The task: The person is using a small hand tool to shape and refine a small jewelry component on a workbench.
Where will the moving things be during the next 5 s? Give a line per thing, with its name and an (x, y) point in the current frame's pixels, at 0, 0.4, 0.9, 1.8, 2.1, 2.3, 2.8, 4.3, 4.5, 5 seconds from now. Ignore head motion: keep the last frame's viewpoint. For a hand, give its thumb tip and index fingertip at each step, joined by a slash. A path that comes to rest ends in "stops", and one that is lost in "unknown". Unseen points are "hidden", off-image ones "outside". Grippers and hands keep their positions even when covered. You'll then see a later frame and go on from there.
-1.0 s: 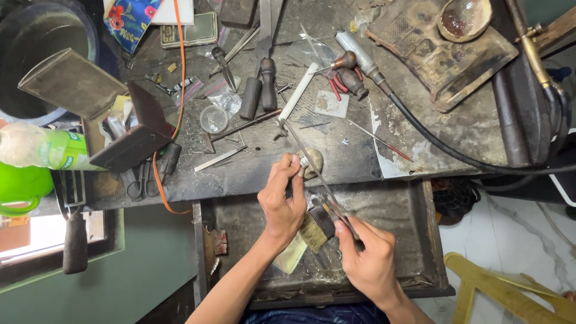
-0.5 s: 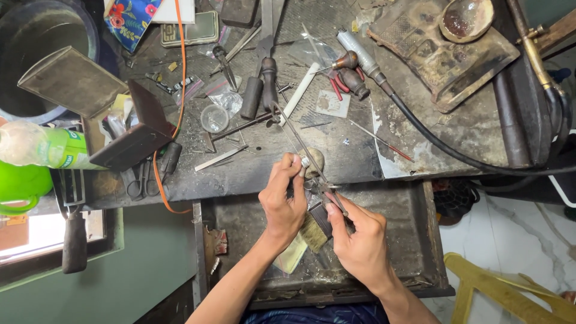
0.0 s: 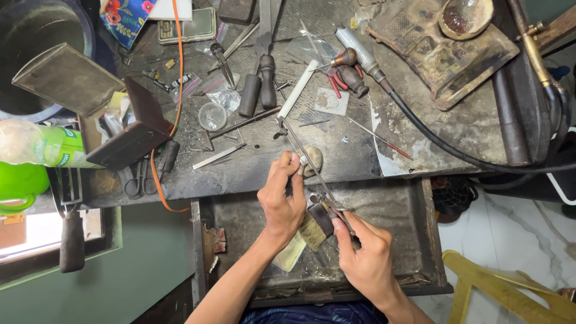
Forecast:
jeweler's saw with dark handle: (318, 178) (324, 187) (311, 161) (313, 168) (315, 172) (316, 170) (321, 180) (321, 178) (327, 189) (317, 164)
right hand: (336, 223)/(337, 212) (344, 233)/(344, 233) (330, 205)/(329, 190) (333, 214)/(332, 204) (331, 215)/(333, 216) (333, 216)/(332, 216) (339, 225)/(339, 230) (334, 223)/(333, 215) (338, 232)/(338, 229) (335, 214)/(333, 199)

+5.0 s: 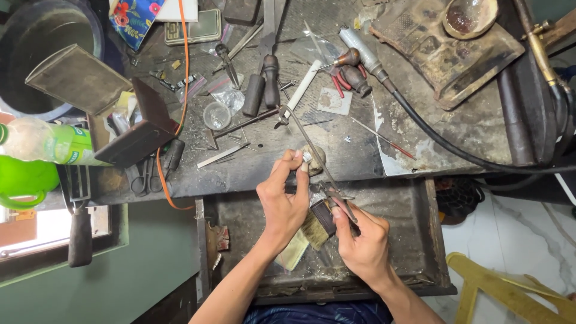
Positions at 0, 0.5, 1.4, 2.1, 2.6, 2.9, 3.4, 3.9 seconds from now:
jeweler's saw with dark handle: (320, 163) (323, 176) (322, 167) (320, 166) (321, 164) (320, 166) (320, 168) (327, 179)
right hand: (337, 213)/(335, 198) (335, 221)/(334, 211) (339, 214)/(337, 202) (337, 212)/(335, 203) (338, 212)/(337, 200) (337, 211)/(336, 203) (335, 213)/(333, 207) (338, 225)/(336, 209)

